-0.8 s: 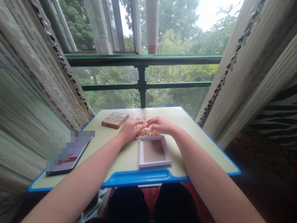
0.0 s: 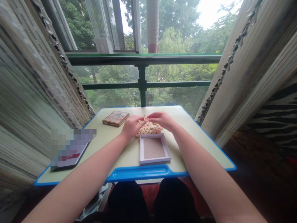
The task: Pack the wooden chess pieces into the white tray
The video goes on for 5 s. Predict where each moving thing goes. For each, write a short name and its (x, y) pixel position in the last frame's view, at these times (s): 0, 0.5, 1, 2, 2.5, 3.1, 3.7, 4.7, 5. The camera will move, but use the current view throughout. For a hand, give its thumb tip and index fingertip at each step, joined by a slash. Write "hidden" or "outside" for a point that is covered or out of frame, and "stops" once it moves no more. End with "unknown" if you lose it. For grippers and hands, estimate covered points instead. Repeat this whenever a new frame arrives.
round wooden chess piece with red character: (146, 120) (146, 123) (142, 127) (145, 137) stops
left hand: (146, 122)/(146, 118) (143, 126)/(144, 123) (140, 129)/(141, 126) (143, 138)/(144, 136) (144, 141)/(143, 140) (140, 138)/(142, 138) (137, 136)/(142, 136) stops
right hand: (149, 120)/(147, 118) (148, 124)/(147, 121) (144, 129)/(142, 126) (146, 140)/(146, 136) (145, 141)/(146, 140) (144, 141)/(146, 140) (144, 141)/(145, 140) (147, 135)/(146, 134) (161, 124)/(159, 121)

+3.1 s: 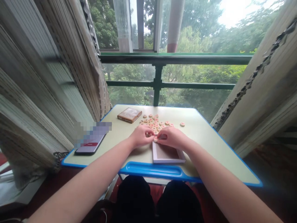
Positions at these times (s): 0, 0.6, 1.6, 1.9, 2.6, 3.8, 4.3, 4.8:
left hand: (153, 135)/(154, 136) (149, 133)/(154, 133) (148, 133)/(154, 134) (148, 135)/(154, 134) (167, 119)/(166, 120) (165, 122)/(164, 120) (168, 123)/(166, 120) (168, 122)/(166, 119)
right hand: (156, 139)/(158, 138) (156, 138)/(157, 138) (159, 134)/(158, 132) (174, 124)/(171, 121) (170, 122)/(172, 123) (167, 121)/(166, 118) (169, 122)/(168, 119) (169, 123)/(168, 120)

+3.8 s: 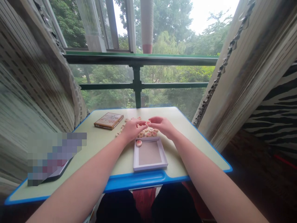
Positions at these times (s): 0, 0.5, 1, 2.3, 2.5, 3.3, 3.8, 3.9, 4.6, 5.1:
round wooden chess piece with red character: (148, 123) (149, 123) (149, 123) (139, 145) (138, 147) (138, 152) stops
white square tray: (149, 154) (149, 154) (149, 154) (149, 154) (150, 161) (151, 158) stops
left hand: (147, 126)/(147, 123) (149, 126)/(148, 123) (150, 125)/(148, 122) (138, 149)/(138, 144) (137, 150)/(137, 144) (131, 143)/(134, 142) stops
right hand: (148, 124)/(148, 121) (150, 125)/(150, 122) (151, 126)/(150, 123) (142, 149)/(143, 146) (141, 150)/(142, 148) (141, 154)/(141, 150) (144, 146)/(138, 147) (143, 146)/(138, 146) (140, 154)/(138, 153) (143, 142)/(141, 142)

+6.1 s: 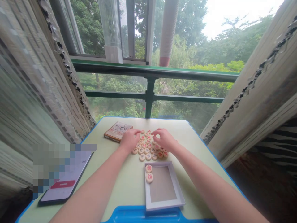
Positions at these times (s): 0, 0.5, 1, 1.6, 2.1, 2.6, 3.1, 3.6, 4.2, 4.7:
left hand: (139, 133)/(141, 132) (141, 137)/(144, 138) (141, 137)/(144, 136) (143, 139)/(145, 137) (143, 139)/(146, 136) (145, 138)/(146, 136) (147, 135)/(146, 132) (147, 136)/(146, 133) (146, 137)/(146, 135) (148, 140)/(146, 137)
right hand: (154, 136)/(151, 135) (152, 137)/(151, 138) (148, 139)/(146, 138) (146, 139)/(147, 139) (146, 139)/(147, 140) (147, 138)/(147, 139) (148, 136)/(147, 134) (148, 136)/(147, 134) (148, 137)/(147, 137) (149, 140)/(149, 139)

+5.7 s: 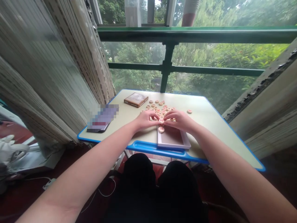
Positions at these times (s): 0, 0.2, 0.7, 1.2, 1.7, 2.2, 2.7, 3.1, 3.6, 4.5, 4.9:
left hand: (162, 123)/(160, 121) (162, 124)/(160, 121) (163, 125)/(160, 122) (162, 125)/(160, 122) (162, 125)/(160, 122) (162, 126)/(160, 122) (162, 125)/(159, 122) (160, 124)/(160, 122) (158, 123)/(160, 122) (158, 117)/(160, 118) (164, 96)/(166, 95)
right hand: (163, 122)/(162, 122) (163, 123)/(162, 122) (164, 124)/(163, 123) (163, 125)/(162, 123) (163, 124)/(161, 123) (163, 124)/(162, 123) (167, 123)/(163, 123) (170, 123)/(164, 123) (166, 124)/(164, 123) (177, 114)/(172, 114) (180, 110)/(177, 106)

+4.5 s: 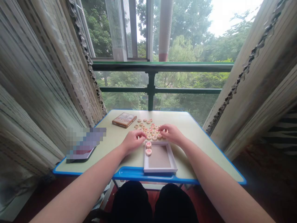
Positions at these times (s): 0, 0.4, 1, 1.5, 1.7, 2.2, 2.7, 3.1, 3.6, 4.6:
left hand: (144, 138)/(146, 139) (149, 117)/(150, 115) (145, 123)/(147, 120) (146, 121)/(145, 125) (144, 119)/(145, 123) (144, 119)/(146, 124) (143, 123)/(146, 123) (146, 124)/(146, 127) stops
right hand: (162, 132)/(158, 132) (165, 128)/(162, 125) (155, 127)/(153, 127) (150, 125)/(148, 123) (151, 126)/(152, 126) (149, 126)/(149, 126) (149, 125)/(148, 123) (150, 124)/(149, 127) (150, 126)/(148, 127) (152, 126)/(151, 126)

